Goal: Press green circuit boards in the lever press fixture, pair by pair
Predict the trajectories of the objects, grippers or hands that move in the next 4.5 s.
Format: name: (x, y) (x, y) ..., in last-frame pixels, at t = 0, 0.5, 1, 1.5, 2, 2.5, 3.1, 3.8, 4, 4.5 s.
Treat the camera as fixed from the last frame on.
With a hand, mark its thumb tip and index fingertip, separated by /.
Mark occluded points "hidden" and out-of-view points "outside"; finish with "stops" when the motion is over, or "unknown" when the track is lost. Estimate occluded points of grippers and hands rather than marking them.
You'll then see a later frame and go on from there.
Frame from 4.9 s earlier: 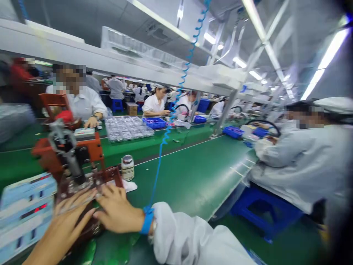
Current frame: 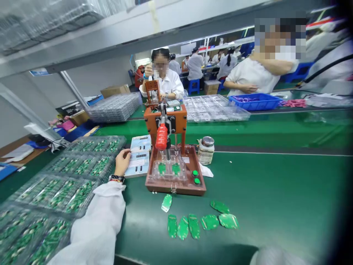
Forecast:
red press lever handle: (162, 138) (162, 138) (162, 138) (162, 138) (162, 138) (162, 138) (162, 138) (159, 75) (164, 87) (162, 86)
green circuit board: (167, 202) (167, 202) (168, 203) (169, 208) (163, 212) (165, 219) (167, 218) (168, 216) (166, 218) (162, 216)
green circuit board: (172, 226) (172, 226) (172, 226) (173, 228) (176, 218) (173, 218) (171, 216) (172, 216) (170, 215) (168, 213)
left hand: (130, 154)/(131, 151) (130, 153)/(132, 151) (149, 200)/(156, 199) (164, 214)/(173, 205) (154, 208)/(162, 209) (158, 221)/(172, 214) (171, 230)/(172, 208) (175, 228)/(173, 211) (172, 224)/(173, 210) (167, 219)/(169, 209)

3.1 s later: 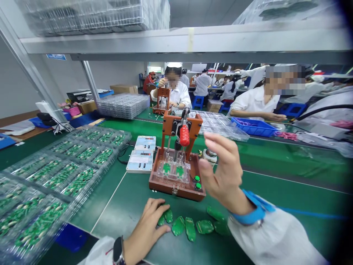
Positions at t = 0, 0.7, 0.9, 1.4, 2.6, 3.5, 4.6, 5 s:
red press lever handle: (184, 135) (196, 85) (187, 96) stops
green circuit board: (161, 219) (162, 217) (161, 219) (157, 216) (170, 171) (166, 169) stops
green circuit board: (169, 216) (169, 216) (168, 215) (167, 212) (181, 173) stops
left hand: (166, 229)/(171, 208) (171, 227)/(171, 211) (169, 224)/(171, 210) (165, 218)/(168, 209) (178, 177)/(181, 173) (169, 172)/(173, 165) (166, 172)/(169, 161) (162, 166)/(163, 156)
right hand: (197, 161)/(196, 145) (190, 71)/(189, 74) (193, 90)/(193, 91) (178, 178)/(176, 170) (244, 130)/(245, 124) (181, 175)/(178, 171) (180, 177)/(179, 174) (217, 139)/(208, 136)

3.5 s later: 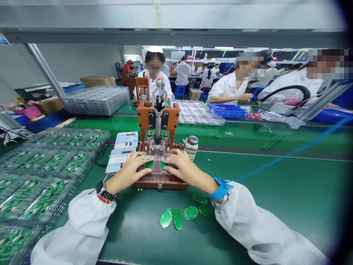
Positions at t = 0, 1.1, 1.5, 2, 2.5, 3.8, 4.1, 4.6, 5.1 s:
red press lever handle: (160, 79) (160, 79) (160, 79) (157, 75) (158, 134) stops
left hand: (151, 168)/(155, 160) (149, 168)/(151, 157) (143, 163)/(144, 152) (133, 166)/(133, 144) (128, 166)/(130, 142) (84, 174)/(88, 156) (83, 177)/(89, 157) (26, 249)/outside outside/(4, 250)
right hand: (164, 169)/(161, 165) (163, 171)/(162, 168) (193, 128)/(185, 126) (153, 90)/(144, 58) (159, 146)/(148, 138) (154, 148)/(150, 142) (153, 148)/(149, 142) (151, 148)/(149, 139) (152, 148)/(150, 137)

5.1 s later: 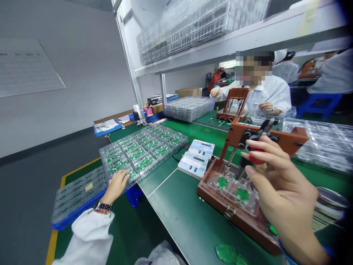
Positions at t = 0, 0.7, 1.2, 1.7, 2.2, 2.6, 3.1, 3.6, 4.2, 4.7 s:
red press lever handle: (257, 156) (257, 156) (257, 156) (256, 156) (259, 152) (294, 96) (282, 101) stops
green circuit board: (222, 182) (222, 182) (222, 182) (222, 182) (222, 182) (222, 182) (222, 182) (224, 182) (230, 190) hidden
green circuit board: hidden hidden hidden (126, 173) (199, 222) (196, 226) (195, 221) (193, 217) (189, 212) (189, 213)
left hand: (129, 175)/(131, 172) (124, 181)/(124, 172) (134, 175)/(132, 168) (133, 175)/(129, 160) (204, 221)/(211, 227) (185, 212)/(203, 225) (202, 234)/(214, 218) (197, 220)/(204, 214) (188, 219)/(200, 203) (189, 220)/(199, 202)
right hand: (246, 165)/(250, 154) (244, 164)/(247, 154) (244, 167)/(249, 155) (244, 166)/(250, 153) (242, 162)/(243, 153) (307, 61)/(290, 67) (256, 197)/(256, 192) (226, 190)/(222, 179) (230, 199)/(221, 188) outside

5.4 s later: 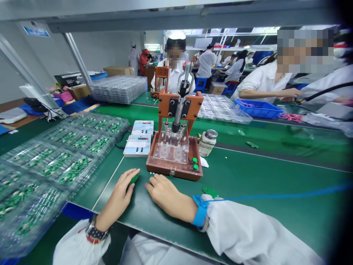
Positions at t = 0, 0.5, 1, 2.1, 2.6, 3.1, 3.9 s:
red press lever handle: (187, 67) (187, 67) (187, 67) (187, 67) (187, 67) (198, 27) (179, 114)
green circuit board: (134, 178) (140, 188) (143, 181) (164, 152) stops
green circuit board: (170, 166) (178, 153) stops
left hand: (133, 183)/(142, 171) (139, 190)/(142, 178) (143, 185)/(147, 171) (165, 156)/(167, 142) (153, 147)/(154, 136) (143, 144)/(146, 139) unknown
right hand: (152, 191)/(147, 193) (182, 162)/(171, 158) (176, 159)/(174, 155) (179, 158)/(176, 154) (192, 140)/(187, 137) (179, 48)/(182, 8) (175, 124)/(171, 130)

